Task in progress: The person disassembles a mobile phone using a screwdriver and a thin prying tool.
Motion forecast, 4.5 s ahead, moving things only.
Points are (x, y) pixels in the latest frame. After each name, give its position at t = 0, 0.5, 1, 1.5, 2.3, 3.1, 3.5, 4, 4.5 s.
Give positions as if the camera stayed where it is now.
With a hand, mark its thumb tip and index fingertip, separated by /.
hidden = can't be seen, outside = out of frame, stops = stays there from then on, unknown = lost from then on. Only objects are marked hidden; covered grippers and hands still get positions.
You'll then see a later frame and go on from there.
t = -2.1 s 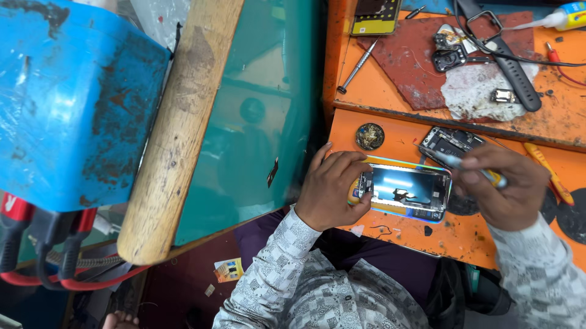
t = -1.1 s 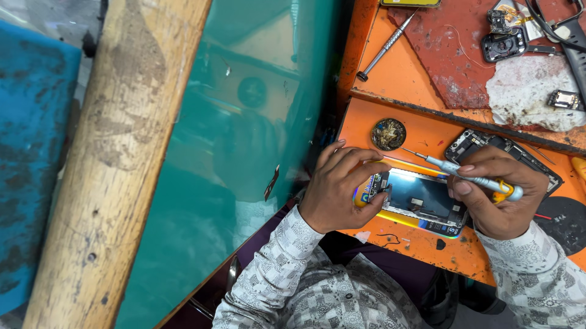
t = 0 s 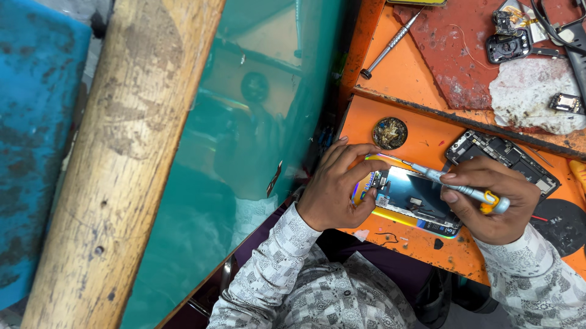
light blue precision screwdriver with yellow band: (451, 183) (548, 201) (398, 199) (396, 200) (401, 196) outside (553, 137) (536, 133) (519, 154)
phone screen assembly: (418, 200) (418, 198) (389, 183) (388, 183) (388, 184) (428, 201) stops
left hand: (369, 191)/(384, 166) (366, 196)/(383, 157) (377, 209)/(377, 141) (375, 208)/(374, 137) (377, 211)/(379, 140) (375, 203)/(393, 167) (374, 203)/(391, 166) (373, 201)/(389, 164) (387, 188)/(385, 169)
right hand: (446, 191)/(449, 178) (498, 201)/(496, 190) (390, 205)/(395, 159) (388, 201)/(392, 165) (380, 205)/(393, 170) outside (534, 129)/(540, 125) (516, 127)/(524, 121) (519, 153)/(512, 147)

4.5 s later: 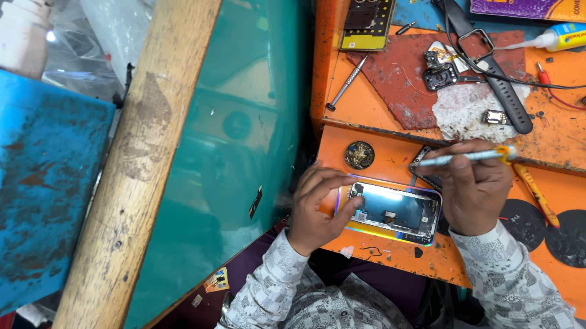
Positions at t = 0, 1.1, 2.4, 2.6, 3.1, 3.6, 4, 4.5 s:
light blue precision screwdriver with yellow band: (461, 158) (428, 181) (426, 186) (425, 185) (420, 191) (411, 197) (404, 195) (396, 194)
phone screen assembly: (394, 209) (390, 211) (390, 211) (389, 210) (385, 210) (379, 207) (374, 206) (370, 206)
left hand: (358, 200)/(353, 183) (366, 196)/(363, 194) (366, 196)/(360, 193) (363, 202)/(358, 183) (355, 219)/(358, 186) (353, 208)/(357, 183) stops
right hand: (459, 158)/(455, 154) (419, 183)/(423, 174) (415, 187)/(420, 181) (417, 186)/(423, 179) (407, 194)/(420, 173) (393, 196)/(404, 175) (386, 195)/(395, 174) (379, 196)/(386, 170)

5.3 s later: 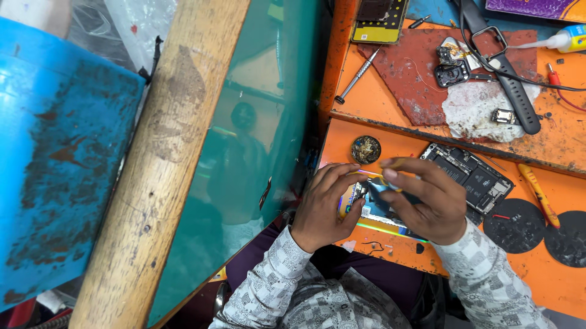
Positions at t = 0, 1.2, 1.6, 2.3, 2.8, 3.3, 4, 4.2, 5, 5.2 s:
light blue precision screwdriver with yellow band: (388, 183) (396, 193) (444, 163) (497, 129) (443, 157) (410, 171) (412, 172) (419, 171) (410, 185) (409, 185)
phone screen assembly: (379, 205) (378, 204) (394, 206) (400, 206) (397, 206) (397, 208) (396, 208) (396, 208) (391, 207) (390, 207)
left hand: (360, 202)/(364, 177) (360, 203)/(363, 178) (361, 204)/(364, 179) (358, 204)/(362, 171) (360, 203)/(357, 177) (362, 205)/(361, 191) (359, 202)/(357, 194) stops
right hand: (386, 195)/(393, 176) (383, 193)/(398, 180) (436, 169)/(475, 153) (498, 129)/(537, 137) (449, 152)/(483, 137) (414, 165)/(440, 141) (415, 167)/(445, 144) (424, 166)/(455, 150) (409, 183)/(441, 166) (409, 184)/(442, 166)

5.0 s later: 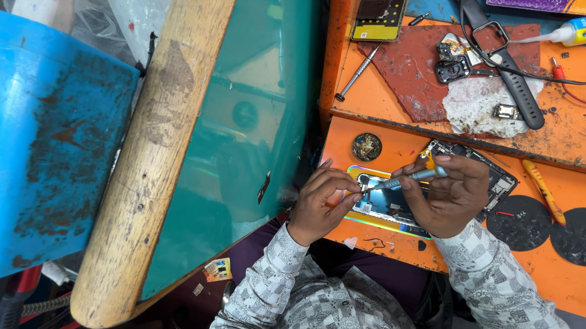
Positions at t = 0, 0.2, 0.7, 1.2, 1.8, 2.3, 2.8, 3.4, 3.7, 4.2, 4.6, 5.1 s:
light blue precision screwdriver with yellow band: (408, 179) (408, 180) (409, 179) (413, 182) (410, 190) (409, 189) (408, 190) (404, 190) (397, 186) (398, 185) (401, 183) (402, 182)
left hand: (360, 197)/(355, 191) (361, 197)/(355, 191) (357, 197)/(353, 190) (358, 195)/(354, 189) (358, 197)/(354, 191) (358, 197)/(354, 191) (357, 196)/(353, 191) (367, 221)/(356, 181) (369, 223)/(361, 174) (359, 203)/(361, 172) (358, 198)/(363, 176) (363, 201)/(364, 176)
right hand: (407, 178)/(439, 160) (408, 179)/(439, 160) (409, 178)/(441, 161) (416, 178)/(453, 165) (412, 190)/(450, 179) (411, 189)/(449, 179) (409, 191)/(445, 178) (403, 191)/(442, 176) (388, 189)/(418, 171) (397, 185)/(430, 168) stops

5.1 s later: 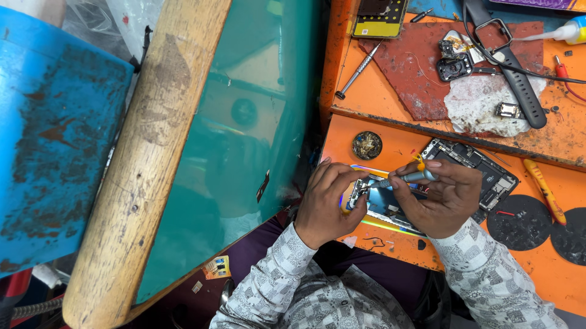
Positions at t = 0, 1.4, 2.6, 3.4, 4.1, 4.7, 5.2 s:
left hand: (362, 199)/(363, 174) (362, 198)/(363, 173) (362, 199)/(363, 173) (357, 189)/(352, 186) stops
right hand: (398, 180)/(434, 165) (386, 182)/(415, 164) (390, 182)/(422, 169) (412, 165)/(451, 154) (411, 169)/(453, 156) (408, 177)/(447, 164) (398, 185)/(432, 168)

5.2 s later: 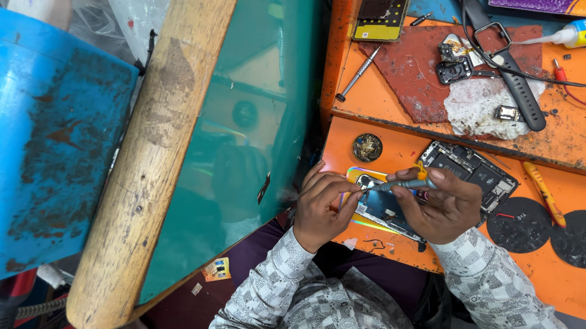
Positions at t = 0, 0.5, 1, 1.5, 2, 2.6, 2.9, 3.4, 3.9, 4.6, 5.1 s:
light blue precision screwdriver with yellow band: (401, 185) (405, 180) (404, 180) (397, 183) (392, 186) (384, 188) (374, 193) (366, 199) (373, 193) (411, 171) (403, 177)
phone screen assembly: (385, 207) (388, 206) (390, 208) (386, 207) (382, 206) (379, 206) (367, 188) (364, 186) (370, 198) (387, 210) (387, 209)
left hand: (359, 193)/(355, 191) (355, 200)/(355, 178) (364, 201)/(351, 183) (365, 197)/(350, 187) (364, 195)/(349, 188) (364, 195)/(349, 186) (363, 196)/(348, 186) (364, 197)/(347, 186) (363, 195)/(348, 185) (357, 205)/(349, 186) (356, 198)/(352, 195)
right hand: (399, 188)/(433, 171) (406, 181)/(439, 166) (405, 181)/(438, 166) (394, 186)/(426, 172) (388, 189)/(417, 174) (381, 193)/(406, 176) (367, 204)/(386, 192) (366, 209)/(365, 198) (366, 200)/(390, 186) (414, 169)/(444, 152) (408, 175)/(438, 156)

